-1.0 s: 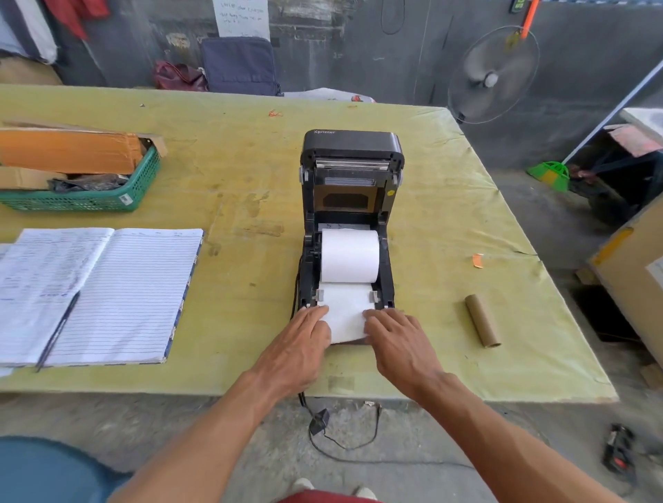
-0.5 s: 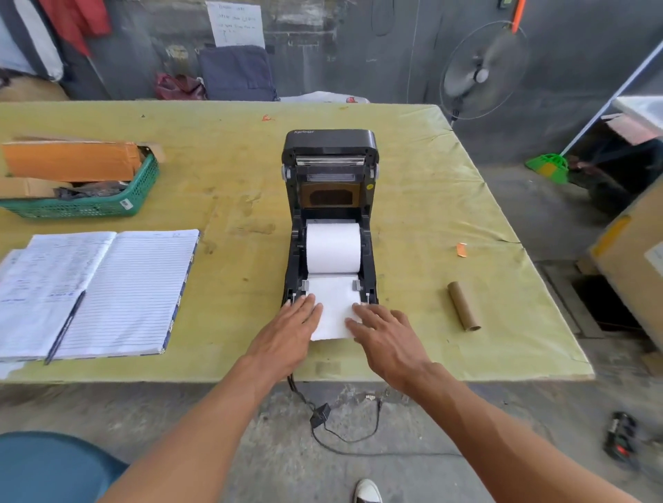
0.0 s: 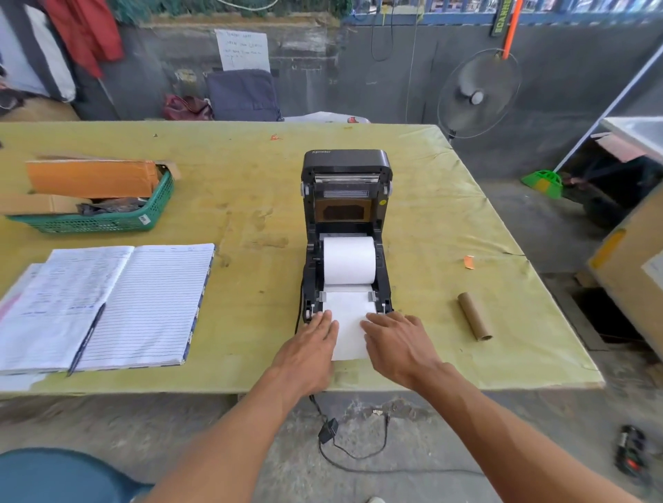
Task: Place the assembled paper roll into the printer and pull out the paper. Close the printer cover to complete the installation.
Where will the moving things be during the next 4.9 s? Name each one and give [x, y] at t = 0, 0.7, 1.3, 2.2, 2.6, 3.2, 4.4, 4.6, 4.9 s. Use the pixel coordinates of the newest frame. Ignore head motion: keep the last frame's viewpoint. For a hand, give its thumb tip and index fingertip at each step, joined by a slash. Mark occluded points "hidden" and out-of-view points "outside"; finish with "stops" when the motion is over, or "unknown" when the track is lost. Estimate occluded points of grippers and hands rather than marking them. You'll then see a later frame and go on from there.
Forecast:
white paper roll with loose end: [349, 278] [349, 273] [351, 338] [351, 338] [351, 338] [351, 338] [351, 338] [351, 338] hidden
black label printer cover: [347, 189] [347, 189] [347, 189] [347, 235] [347, 263] [347, 267] stops
left hand: [323, 352]/[335, 311] [314, 321]/[326, 322] [323, 226]/[321, 239] [297, 215]/[299, 258] [299, 292]/[301, 318] [303, 298]/[311, 307] [301, 309]/[301, 306] stops
right hand: [372, 336]/[372, 339] [381, 328]/[368, 321] [390, 198]/[398, 187] [393, 216]/[402, 250] [385, 293]/[383, 293] [382, 299]/[387, 308] [376, 300]/[393, 301] [376, 299]/[394, 305] [376, 300]/[393, 308]

